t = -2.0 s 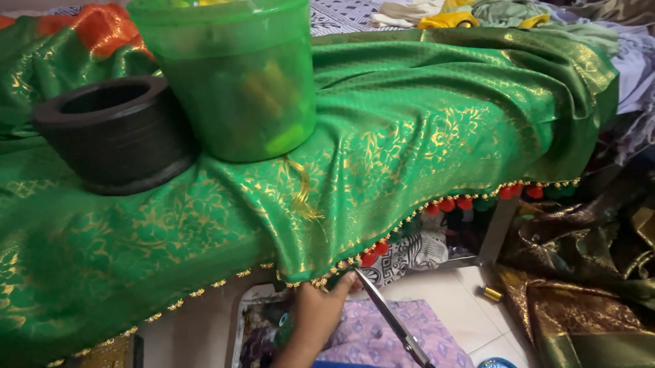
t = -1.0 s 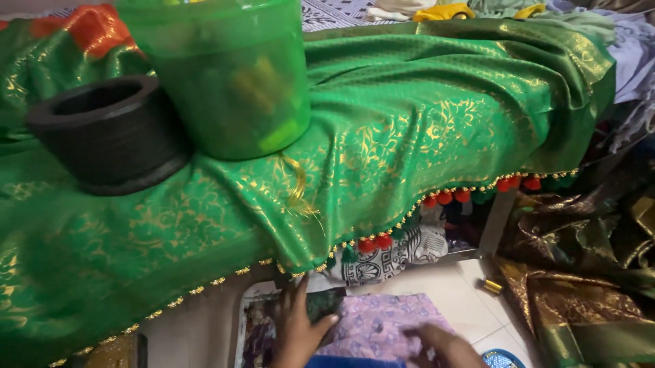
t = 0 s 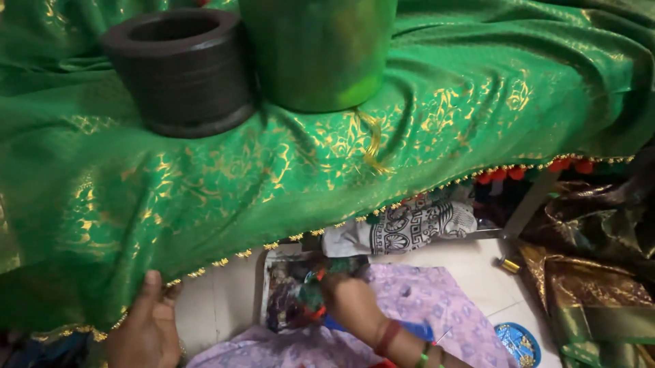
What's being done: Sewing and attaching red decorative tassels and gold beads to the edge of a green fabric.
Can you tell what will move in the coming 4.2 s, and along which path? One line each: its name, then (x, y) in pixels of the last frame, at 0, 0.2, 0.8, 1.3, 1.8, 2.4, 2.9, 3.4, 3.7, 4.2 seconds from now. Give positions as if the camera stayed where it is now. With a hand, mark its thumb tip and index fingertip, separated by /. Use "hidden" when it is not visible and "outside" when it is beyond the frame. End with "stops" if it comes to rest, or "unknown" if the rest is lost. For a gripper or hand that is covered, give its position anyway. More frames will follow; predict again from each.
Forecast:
green fabric with gold pattern and beaded edge: (384, 148) (386, 150) (380, 143) (380, 143) (380, 143) (382, 137) (386, 138) (392, 137) stops
blue plastic comb: (401, 329) (401, 329) (378, 324) (406, 315) stops
red tassel thread bundle: hidden (383, 357) (383, 357) (437, 311) (522, 237) hidden hidden (423, 237) (431, 243) (441, 226)
left hand: (153, 276)/(131, 253) (186, 286)/(182, 270) (315, 317)/(318, 311) (451, 335)/(447, 293) (376, 266)/(368, 259) (385, 214)/(373, 199) (390, 217)/(381, 208) (395, 215)/(401, 215) (393, 212)/(405, 207) (395, 210)/(411, 200)
right hand: (329, 293)/(327, 288) (328, 303)/(327, 287) (450, 339)/(445, 335) (448, 303)/(446, 285) (570, 209)/(567, 204) (407, 238)/(404, 227) (408, 231)/(409, 213) (428, 213)/(427, 204) (428, 208)/(428, 196) (450, 174)/(453, 159)

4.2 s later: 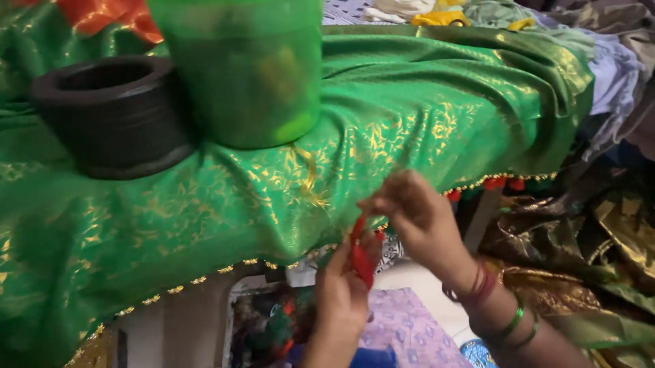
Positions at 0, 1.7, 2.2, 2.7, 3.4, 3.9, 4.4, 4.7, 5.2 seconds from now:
green fabric with gold pattern and beaded edge: (332, 174) (318, 174) (315, 184) (318, 174) (322, 176) (316, 178) (323, 176) stops
blue plastic comb: (363, 358) (363, 358) (363, 358) (363, 358) (363, 358) (363, 358) (328, 354) (339, 362) (400, 281)
red tassel thread bundle: (361, 256) (401, 300) (361, 302) (359, 303) (360, 269) (372, 305) (354, 288) (351, 285) (352, 280)
left hand: (343, 239)/(359, 229) (338, 264)/(345, 268) (337, 272)/(334, 267) (343, 268)/(351, 273) (344, 276)/(340, 266) (357, 267)/(363, 270) (343, 253)/(352, 260) (344, 252)/(352, 260) (346, 257)/(355, 266)
right hand: (382, 203)/(382, 190) (461, 344)/(460, 343) unknown

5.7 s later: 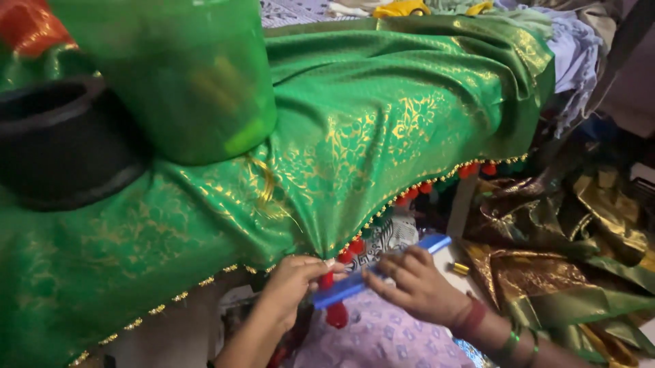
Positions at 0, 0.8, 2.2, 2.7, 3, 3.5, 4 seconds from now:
blue plastic comb: (381, 272) (417, 295) (331, 346) stops
red tassel thread bundle: (334, 305) (341, 299) (338, 299) (341, 297) (350, 291) (332, 294) (339, 299)
single gold thread strand: hidden hidden hidden hidden hidden (299, 220) (387, 260)
left hand: (327, 264)/(337, 268) (326, 270)/(339, 269) (336, 281)/(335, 277) (336, 271)/(341, 271) (333, 264)/(341, 265) (329, 267)/(334, 275) (320, 262)/(331, 263)
right hand: (384, 287)/(363, 276) (412, 294)/(416, 288) (342, 273)/(341, 266) (345, 280)/(334, 280) (354, 291)/(352, 295) (314, 246)/(311, 246) (508, 262)/(496, 267)

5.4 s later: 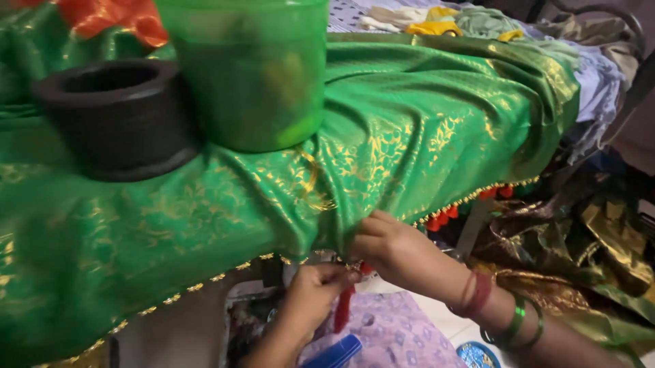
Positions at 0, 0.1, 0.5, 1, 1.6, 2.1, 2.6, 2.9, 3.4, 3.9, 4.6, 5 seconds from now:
red tassel thread bundle: (344, 306) (343, 311) (342, 308) (340, 305) (344, 303) (346, 302) (349, 292) (351, 286) (354, 277) (365, 279) (359, 284) (355, 290)
left hand: (355, 276)/(354, 283) (346, 275)/(350, 274) (329, 270)/(327, 260) (336, 270)/(341, 267) (332, 275)/(329, 272) (339, 276)/(344, 273) (333, 276)/(329, 273) (344, 268)/(343, 265) (356, 283)/(349, 279) (344, 268)/(339, 264) (358, 277)/(358, 270) (350, 278)/(349, 274)
right hand: (364, 257)/(353, 250) (351, 267)/(340, 260) (330, 253)/(328, 251) (353, 268)/(351, 259) (333, 262)/(329, 258) (371, 272)/(367, 263) (335, 269)/(326, 261) (357, 262)/(350, 253) (363, 262)/(359, 265) (364, 265)/(364, 269) (393, 277)/(382, 267) (373, 271)/(357, 253)

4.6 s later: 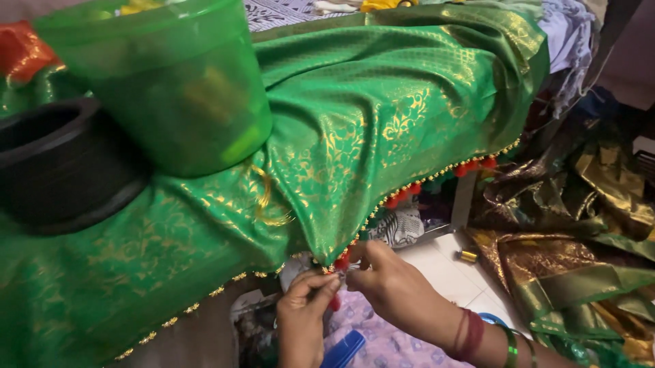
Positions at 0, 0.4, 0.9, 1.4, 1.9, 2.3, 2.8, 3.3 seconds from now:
red tassel thread bundle: (335, 296) (334, 300) (337, 307) (344, 303) (336, 282) (341, 292) (339, 286) (344, 291)
left hand: (336, 285)/(335, 278) (328, 289)/(326, 285) (328, 285)/(326, 283) (337, 292)/(338, 288) (326, 281)/(327, 262) (318, 279)/(318, 270) (318, 275)/(315, 276) (340, 282)/(338, 279)
right hand: (365, 285)/(351, 278) (341, 284)/(320, 270) (341, 282)/(326, 272) (340, 266)/(337, 262) (344, 277)/(345, 274) (350, 272)/(346, 263) (360, 274)/(340, 269) (349, 280)/(335, 269)

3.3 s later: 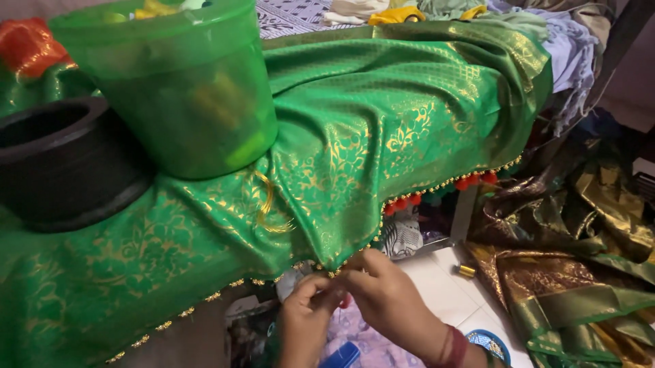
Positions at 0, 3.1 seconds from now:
left hand: (341, 291)/(339, 288) (319, 292)/(320, 296)
right hand: (352, 289)/(338, 278) (470, 366)/(456, 339)

